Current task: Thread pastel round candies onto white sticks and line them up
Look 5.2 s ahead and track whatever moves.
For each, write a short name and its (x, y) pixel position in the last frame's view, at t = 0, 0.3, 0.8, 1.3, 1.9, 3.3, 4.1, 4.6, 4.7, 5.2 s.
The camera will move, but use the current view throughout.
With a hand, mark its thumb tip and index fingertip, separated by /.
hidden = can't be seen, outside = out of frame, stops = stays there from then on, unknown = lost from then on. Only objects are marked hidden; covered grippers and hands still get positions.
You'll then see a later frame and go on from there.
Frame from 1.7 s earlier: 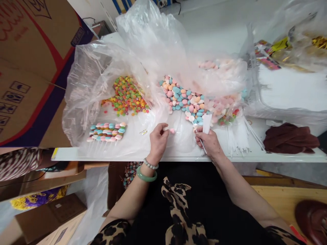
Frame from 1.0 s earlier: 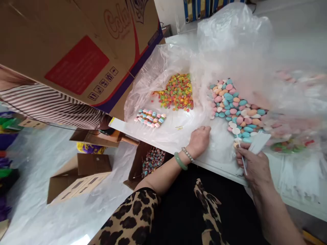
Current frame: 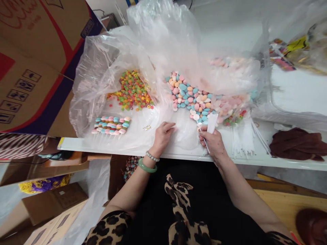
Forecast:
bundle of white sticks: (212, 126) (211, 126) (212, 126) (211, 128) (193, 127) (189, 130) (186, 138) (186, 138) (186, 138) (185, 136)
white skewer stick: (205, 142) (204, 140) (206, 141) (201, 142) (185, 135) (181, 136) (173, 138) (174, 138) (175, 138) (177, 138)
pink round candy: hidden hidden hidden hidden (179, 131) (176, 132) (163, 130) (164, 130) (166, 132) (169, 131)
left hand: (174, 128)/(175, 126) (169, 129)/(171, 129) (176, 132)/(177, 134) (175, 131)/(178, 131) (180, 132)/(182, 130) (179, 134)/(180, 127) (163, 128)/(167, 122) (164, 128)/(170, 123) (167, 129)/(171, 124) (172, 131)/(175, 129)
right hand: (199, 132)/(201, 131) (199, 132)/(201, 131) (198, 132)/(201, 130) (195, 133)/(198, 130) (180, 131)/(181, 132) (179, 136)/(180, 136) (178, 143)/(177, 143) (179, 142)/(178, 143) (178, 142)/(178, 143) (178, 139)/(178, 142)

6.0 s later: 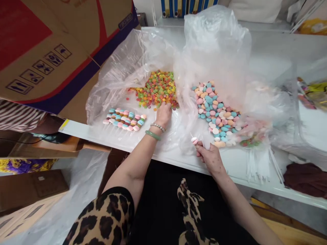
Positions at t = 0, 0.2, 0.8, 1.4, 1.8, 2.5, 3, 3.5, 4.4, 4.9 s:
bundle of white sticks: (206, 142) (206, 142) (209, 140) (210, 145) (207, 152) (209, 153) (236, 149) (232, 148) (230, 147) (229, 146)
white skewer stick: (196, 143) (196, 143) (198, 140) (198, 144) (197, 149) (201, 152) (223, 146) (220, 146) (219, 146) (217, 145)
pink round candy: (194, 140) (195, 140) (197, 138) (197, 141) (196, 148) (200, 151) (222, 144) (219, 144) (218, 144) (217, 143)
orange gummy ring: hidden hidden hidden hidden (190, 135) (199, 149) (222, 140) (218, 140) (217, 140) (216, 139)
left hand: (170, 110)/(173, 110) (168, 114)/(172, 114) (169, 111)/(171, 112) (167, 115)/(169, 117) (190, 135)/(189, 132) (204, 146)/(196, 148) (198, 117)/(199, 112) (190, 136)/(196, 130) (192, 129)/(194, 128) (192, 125)/(195, 124)
right hand: (196, 145)/(196, 146) (197, 145)/(197, 145) (199, 143)/(198, 144) (200, 147)/(198, 147) (200, 153)/(195, 151) (203, 156)/(200, 157) (224, 149)/(221, 148) (219, 150)/(217, 148) (218, 149)/(216, 148) (217, 148)/(216, 148)

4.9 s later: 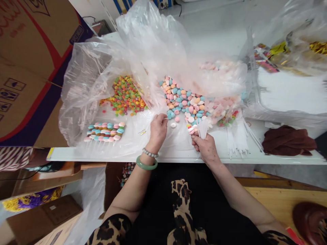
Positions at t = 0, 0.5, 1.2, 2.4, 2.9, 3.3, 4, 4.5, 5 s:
bundle of white sticks: (203, 131) (202, 130) (200, 131) (187, 140) (185, 136) (200, 132) (197, 132) stops
white skewer stick: (193, 132) (192, 132) (190, 133) (179, 140) (179, 139) (189, 133) (187, 136) stops
pink round candy: (192, 131) (191, 130) (189, 132) (179, 140) (179, 138) (189, 131) (186, 135) stops
orange gummy ring: (190, 127) (189, 127) (187, 129) (177, 138) (183, 133) (187, 129) (184, 131) stops
blue round candy: (167, 118) hidden hidden (174, 136) (181, 131) (185, 126) (182, 128) stops
left hand: (166, 119)/(169, 118) (172, 118)/(175, 115) (170, 121)/(173, 120) (172, 131)/(175, 129) (175, 133)/(177, 128) (171, 128)/(174, 127) (131, 117)/(134, 115) (133, 115)/(135, 115) (136, 114)/(139, 113)
right hand: (192, 136)/(192, 136) (191, 136)/(192, 136) (190, 137)/(189, 136) (181, 142)/(180, 145) (181, 142)/(180, 142) (189, 137)/(190, 136) (186, 138)/(188, 138) stops

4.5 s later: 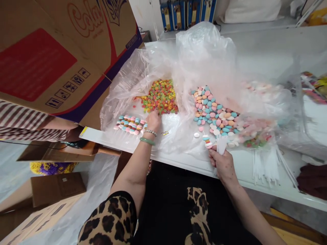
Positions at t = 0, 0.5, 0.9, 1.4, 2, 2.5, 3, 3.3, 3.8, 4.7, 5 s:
bundle of white sticks: (221, 146) (222, 146) (220, 146) (206, 154) (205, 157) (216, 151) (235, 147) (235, 146) (217, 140) (229, 145) (227, 145)
white skewer stick: (209, 146) (209, 146) (208, 147) (195, 151) (198, 154) (207, 151) (220, 147) (220, 147) (205, 142) (216, 144) (214, 143)
pink round candy: (209, 146) (209, 145) (208, 145) (195, 151) (198, 154) (206, 150) (220, 147) (221, 146) (205, 141) (216, 144) (214, 143)
orange gummy ring: (208, 142) (208, 142) (206, 142) (193, 148) (196, 152) (204, 148) (219, 143) (219, 143) (203, 139) (215, 140) (213, 140)
blue round candy: (206, 138) (206, 138) (205, 139) (189, 144) (195, 150) (203, 146) (217, 140) (218, 139) (203, 136) (214, 136) (212, 137)
green gummy ring: hidden hidden hidden (181, 135) (193, 147) (202, 144) (216, 136) (216, 135) (201, 132) (213, 132) (211, 132)
pale pink round candy: (201, 129) (201, 129) (201, 129) (201, 129) (201, 129) (201, 129) (201, 129) (201, 129) (199, 127) (195, 125) (200, 136)
left hand: (159, 116)/(160, 116) (162, 115)/(164, 115) (168, 125)/(171, 126) (181, 132)/(181, 132) (198, 146)/(194, 147) (206, 143)/(205, 143) (196, 138)/(200, 135) (192, 134)/(196, 132) (196, 138)/(195, 136) (198, 126)/(196, 127) (200, 137)/(201, 135)
right hand: (208, 149)/(210, 149) (208, 149)/(210, 149) (207, 149)/(209, 149) (199, 156)/(196, 156) (200, 157)/(198, 160) (209, 155)/(206, 155) (221, 152)/(220, 150) (221, 151)/(220, 149) (207, 146)/(206, 144) (216, 148)/(215, 147) (214, 148)/(214, 147)

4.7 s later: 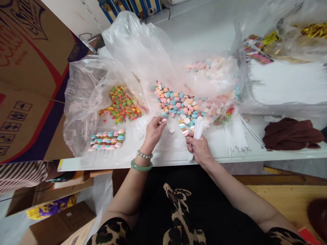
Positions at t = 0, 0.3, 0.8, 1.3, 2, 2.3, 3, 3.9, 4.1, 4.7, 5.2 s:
bundle of white sticks: (198, 130) (196, 131) (197, 130) (196, 131) (183, 146) (183, 145) (178, 142) (146, 150) (138, 151) (155, 141) (159, 143)
white skewer stick: (186, 133) (184, 133) (184, 133) (184, 133) (173, 145) (173, 144) (172, 141) (129, 141) (116, 144) stops
pink round candy: (186, 133) (184, 133) (184, 133) (184, 133) (175, 147) (175, 146) (172, 143) (128, 144) (114, 145) (115, 146) (116, 148)
orange gummy ring: (184, 129) (183, 130) (183, 130) (182, 130) (172, 144) (172, 144) (171, 141) (127, 140) (115, 142) (116, 142) (117, 144)
blue round candy: (182, 126) (181, 127) (181, 126) (180, 127) (168, 142) (169, 141) (169, 139) (126, 136) (116, 138) (118, 139) (118, 141)
green gummy ring: (181, 122) (179, 123) (179, 122) (178, 123) (164, 139) (164, 139) (166, 137) (125, 133) (115, 135) (118, 136) (118, 137)
pale pink round candy: (164, 120) (172, 129) hidden hidden (156, 132) (159, 134) (165, 135) (123, 131) (114, 132) (119, 133) (118, 134)
left hand: (166, 121)/(166, 122) (172, 130)/(174, 128) (173, 134)/(178, 127) (170, 132)/(174, 128) (154, 131)/(157, 129) (157, 132)/(160, 130) (164, 134)/(169, 134) (132, 145)/(135, 150) (117, 146)/(120, 148) (115, 151)/(118, 152) (116, 154)/(118, 154)
right hand: (186, 137)/(187, 136) (185, 138)/(186, 137) (185, 137)/(186, 136) (184, 138)/(186, 137) (179, 149)/(175, 150) (179, 148)/(175, 149) (176, 143)/(177, 148) unknown

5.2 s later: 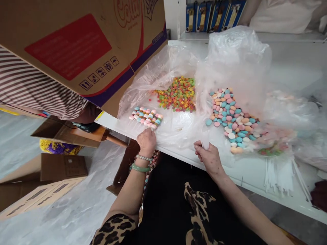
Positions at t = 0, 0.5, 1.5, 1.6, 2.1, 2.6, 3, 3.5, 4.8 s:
bundle of white sticks: (205, 143) (196, 145) (244, 143) (251, 143) (246, 148) (244, 148) (244, 147) (245, 147) (229, 152)
white skewer stick: hidden hidden (228, 135) (240, 141) (241, 149) (237, 149) (238, 148) (239, 149) (217, 147)
blue round candy: (208, 122) (208, 122) (208, 122) (208, 124) (208, 133) (210, 132) (213, 132) (213, 130) (211, 138)
left hand: (152, 132)/(151, 133) (191, 142)/(189, 144) (230, 137)/(227, 143) (228, 131)/(226, 136) (207, 135)/(211, 135) (211, 133)/(213, 131) (209, 136)/(210, 135) (211, 133)/(213, 132) (213, 135)/(210, 135)
right hand: (195, 145)/(194, 145) (191, 154)/(188, 153) (232, 144)/(226, 149) (240, 143)/(234, 143) (234, 150)/(233, 150) (232, 150)/(232, 151) (232, 150)/(232, 151) (233, 150)/(232, 151) (224, 154)/(219, 153)

